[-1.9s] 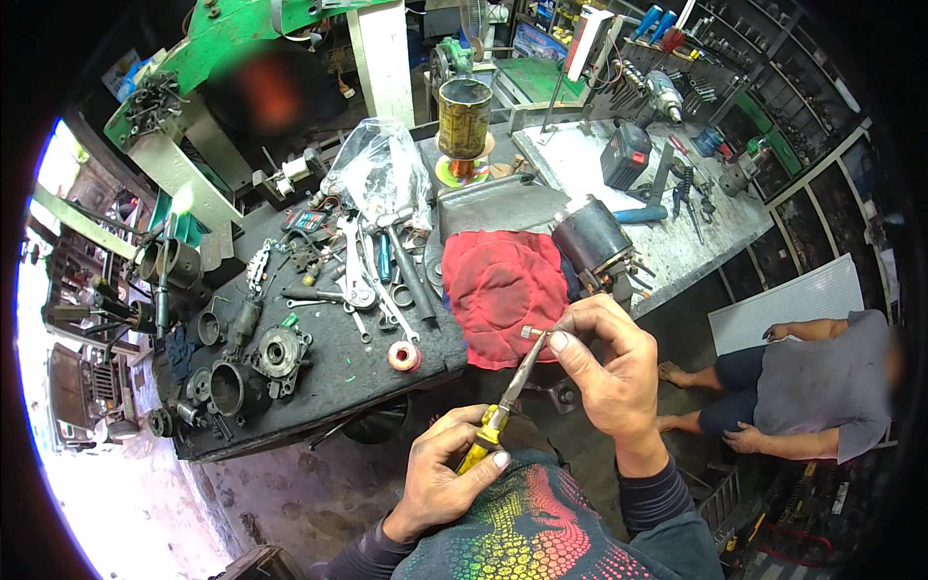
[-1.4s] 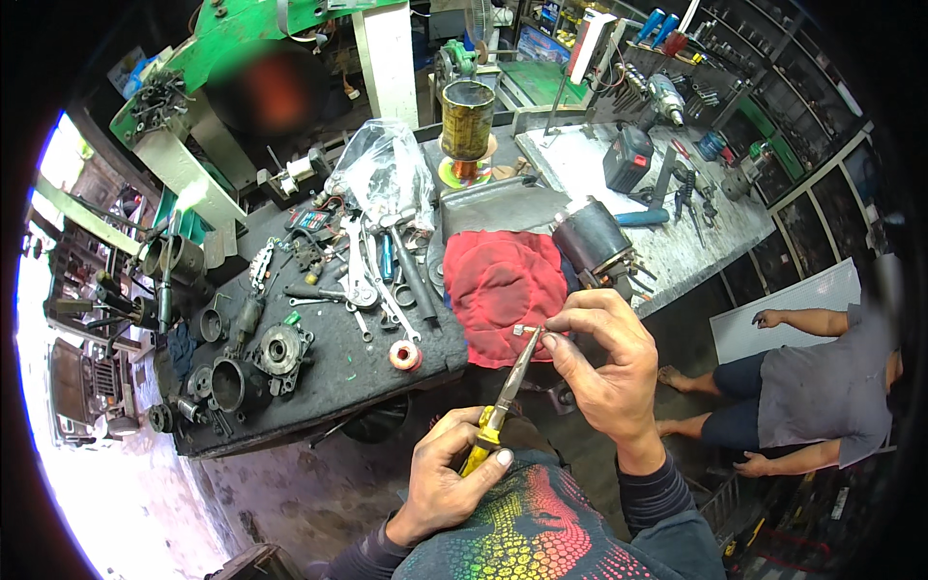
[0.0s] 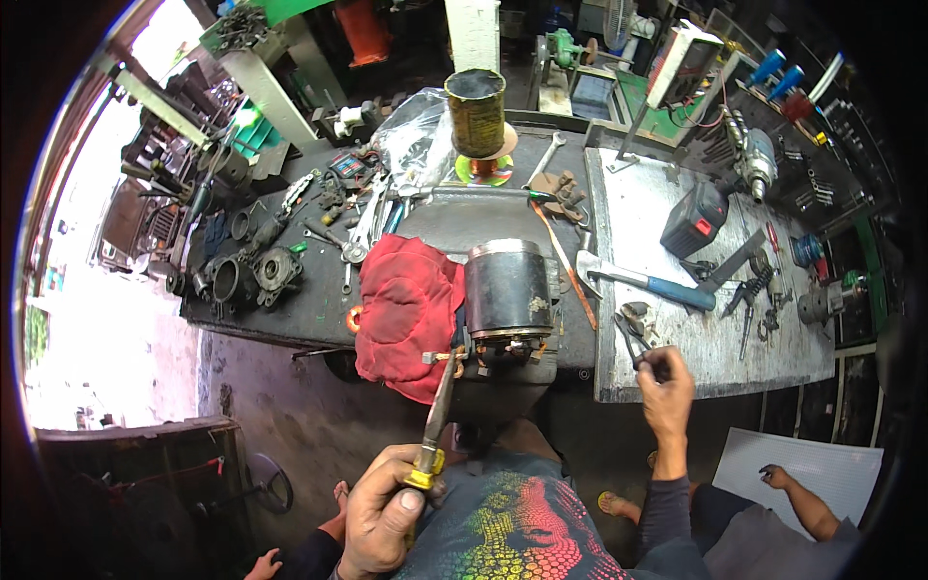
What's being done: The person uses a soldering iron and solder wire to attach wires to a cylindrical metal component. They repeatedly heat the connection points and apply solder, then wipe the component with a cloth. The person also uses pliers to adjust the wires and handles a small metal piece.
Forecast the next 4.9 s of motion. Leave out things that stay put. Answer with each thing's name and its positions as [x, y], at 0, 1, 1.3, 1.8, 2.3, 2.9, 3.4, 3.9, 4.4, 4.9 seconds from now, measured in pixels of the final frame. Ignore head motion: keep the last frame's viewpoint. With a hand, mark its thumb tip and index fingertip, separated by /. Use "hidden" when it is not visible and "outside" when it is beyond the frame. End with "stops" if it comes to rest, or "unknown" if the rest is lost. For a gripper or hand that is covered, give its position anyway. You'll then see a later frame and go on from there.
yellow-handled long-nose pliers: [429, 452] [476, 446] [475, 445] [473, 446] [472, 452] [471, 453] [468, 453] [468, 451] [440, 462] [298, 431]
small metal piece with copper lead: [441, 357] [491, 346] [492, 346] [492, 346] [492, 345] [490, 344] [489, 343] [486, 341] [435, 348] [281, 359]
thin metal scraping blade: [638, 352] [548, 371] [546, 370] [542, 368] [548, 370] [544, 371] [546, 376] [640, 349] [633, 353] hidden
left hand: [414, 496]/[430, 484] [472, 486]/[481, 475] [470, 488]/[477, 472] [467, 488]/[477, 475] [463, 492]/[477, 481] [464, 491]/[476, 474] [466, 492]/[474, 474] [460, 486]/[474, 466] [431, 505]/[454, 484] [289, 450]/[312, 420]
right hand: [641, 370]/[645, 364] [559, 387]/[559, 364] [560, 391]/[559, 366] [558, 394]/[557, 369] [563, 388]/[566, 366] [557, 393]/[561, 371] [553, 396]/[559, 374] [642, 360]/[648, 345] [633, 365]/[639, 354] [703, 354]/[715, 338]

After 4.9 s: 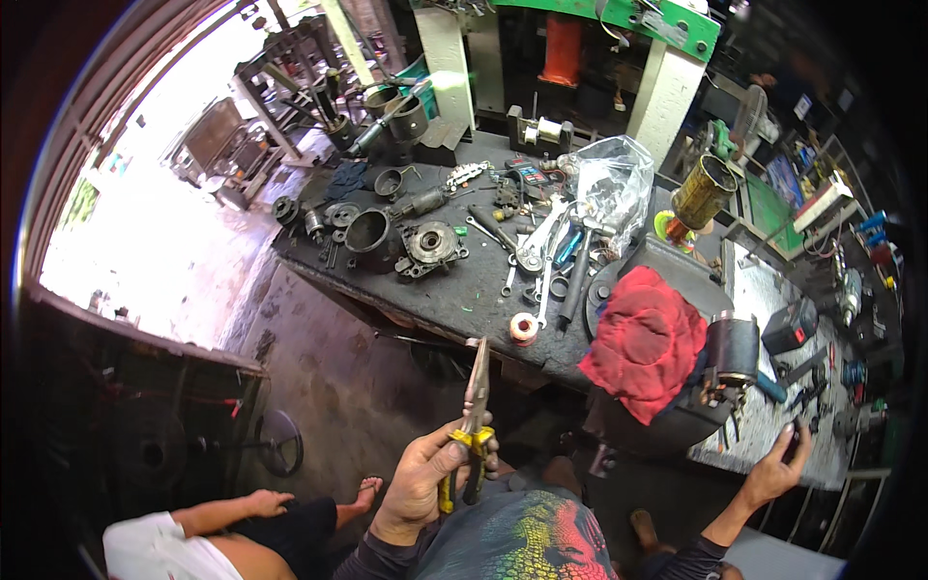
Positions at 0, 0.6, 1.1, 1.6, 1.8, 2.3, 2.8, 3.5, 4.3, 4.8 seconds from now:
yellow-handled long-nose pliers: [471, 425] [353, 360] [346, 303] [312, 159] [302, 51] [376, 75] [379, 85] [377, 84] [346, 21] [488, 299]
small metal piece with copper lead: [477, 342] [360, 303] [349, 251] [330, 111] [332, 1] [410, 61] [409, 71] [407, 71] hidden hidden
large soldering iron with black handle: [386, 117] [386, 117] [386, 117] [386, 117] [386, 117] [386, 117] [395, 107] [393, 110] [691, 106] [771, 173]
left hand: [460, 444]/[485, 417] [335, 364]/[362, 363] [361, 320]/[359, 307] [324, 175]/[327, 159] [304, 68]/[306, 52] [367, 85]/[377, 73] [368, 94]/[379, 83] [369, 96]/[377, 82] [348, 33]/[358, 21] [502, 329]/[496, 297]
right hand: [791, 429]/[799, 419] [459, 411]/[464, 397] [473, 342]/[477, 334] [475, 300]/[479, 295] [416, 256]/[421, 253] [392, 159]/[395, 167] [379, 139]/[384, 148] [379, 141]/[383, 148] [722, 166]/[756, 139] [812, 184]/[811, 171]

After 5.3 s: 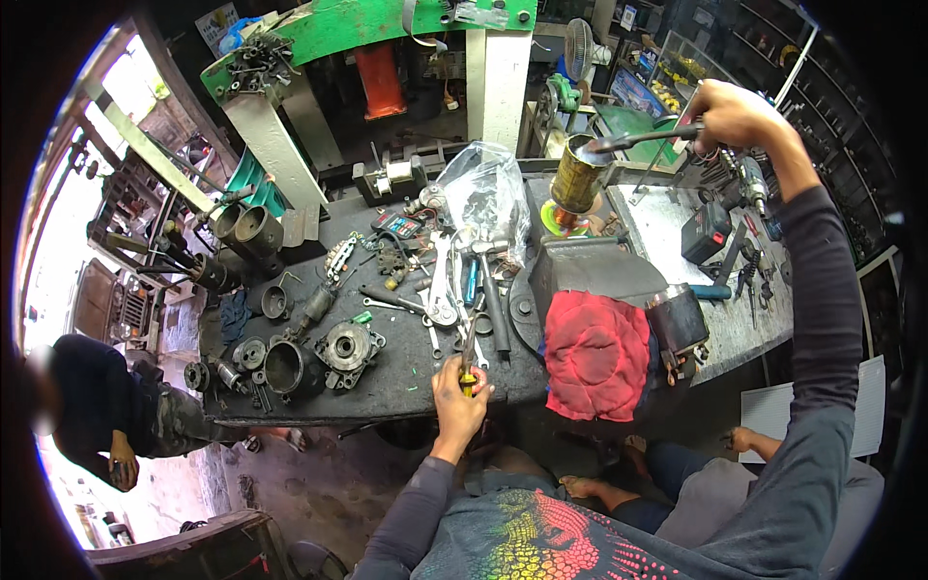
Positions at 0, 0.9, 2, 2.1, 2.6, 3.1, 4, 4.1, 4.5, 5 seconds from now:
yellow-handled long-nose pliers: [467, 376] [436, 460] [681, 460] [686, 457] [677, 446] [639, 422] [667, 385] [666, 386] [671, 389] [673, 391]
small metal piece with copper lead: hidden [416, 376] [707, 383] [712, 378] [698, 351] [680, 320] [716, 294] [717, 295] stops
large soldering iron with black handle: [647, 136] [586, 382] [786, 312] [780, 308] [751, 299] [771, 324] [772, 309] [773, 309] [775, 315] [774, 320]
red spool of solder wire: [479, 412] [493, 490] [692, 501] [696, 502] [677, 486] [654, 466] [671, 446] stops
left hand: [489, 390]/[466, 363] [483, 492]/[456, 447] [701, 491]/[693, 442] [706, 493]/[699, 432] [678, 486]/[702, 409] [667, 462]/[654, 367] [684, 437]/[680, 343] [684, 438]/[680, 344] [688, 442]/[684, 347] [691, 442]/[690, 346]
right hand: [703, 145]/[696, 122] [552, 455]/[558, 445] [730, 390]/[734, 374] [727, 386]/[732, 369] [735, 352]/[737, 324] [813, 360]/[813, 331] [821, 343]/[820, 315] [821, 343]/[821, 317] [822, 350]/[821, 322] [824, 352]/[823, 326]

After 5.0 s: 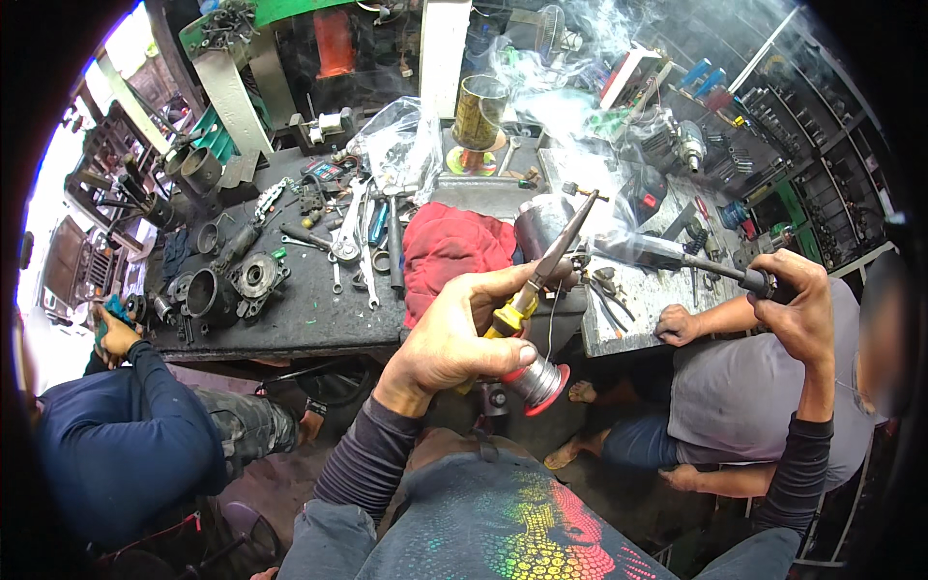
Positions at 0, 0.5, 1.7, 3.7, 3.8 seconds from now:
yellow-handled long-nose pliers: [525, 299] [472, 263] [472, 324] [570, 374] [570, 374]
small metal piece with copper lead: [584, 191] [549, 160] hidden [561, 270] [561, 269]
large soldering iron with black handle: [695, 262] [698, 263] [697, 302] [682, 269] [681, 269]
red spool of solder wire: [535, 381] [494, 334] [452, 263] stops
left hand: [542, 358]/[559, 259] [503, 307]/[505, 235] [494, 337]/[495, 320] [597, 392]/[564, 348] [596, 390]/[564, 346]
right hand: [763, 302]/[759, 271] [763, 305]/[760, 274] [744, 352]/[751, 319] [758, 295]/[749, 257] [757, 294]/[749, 256]

